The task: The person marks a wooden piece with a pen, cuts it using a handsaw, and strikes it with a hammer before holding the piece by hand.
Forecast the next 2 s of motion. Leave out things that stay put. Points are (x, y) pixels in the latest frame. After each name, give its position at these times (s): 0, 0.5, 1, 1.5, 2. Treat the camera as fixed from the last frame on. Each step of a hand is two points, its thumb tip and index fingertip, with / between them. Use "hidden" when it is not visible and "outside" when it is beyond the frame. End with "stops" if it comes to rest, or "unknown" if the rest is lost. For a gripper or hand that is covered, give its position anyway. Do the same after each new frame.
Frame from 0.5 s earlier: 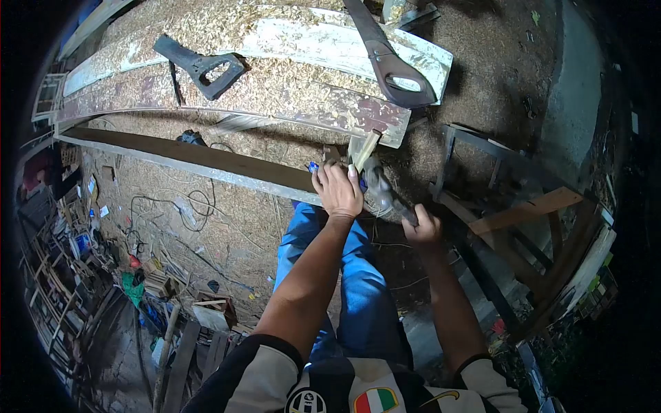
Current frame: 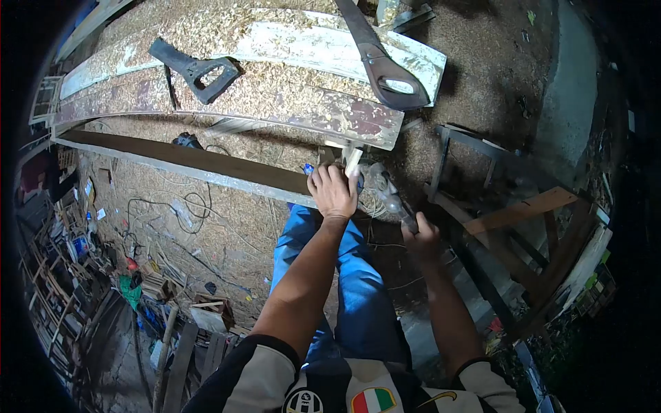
ball-peen hammer: (393, 202) (371, 156) (298, 79) (301, 93) (301, 93)
small pale wooden stick: (352, 164) (330, 177) (272, 191) (225, 202) (184, 256)
blue pen: (310, 170) (303, 174) (265, 181) (225, 224) (189, 266)
left hand: (351, 170)/(335, 170) (328, 185)/(324, 181) (267, 199)/(273, 186) (221, 212)/(241, 213) (176, 279)/(182, 266)
right hand: (406, 221)/(413, 216) (385, 185)/(399, 176) (318, 113)/(333, 95) (208, 193)/(213, 185) (182, 227)/(187, 229)

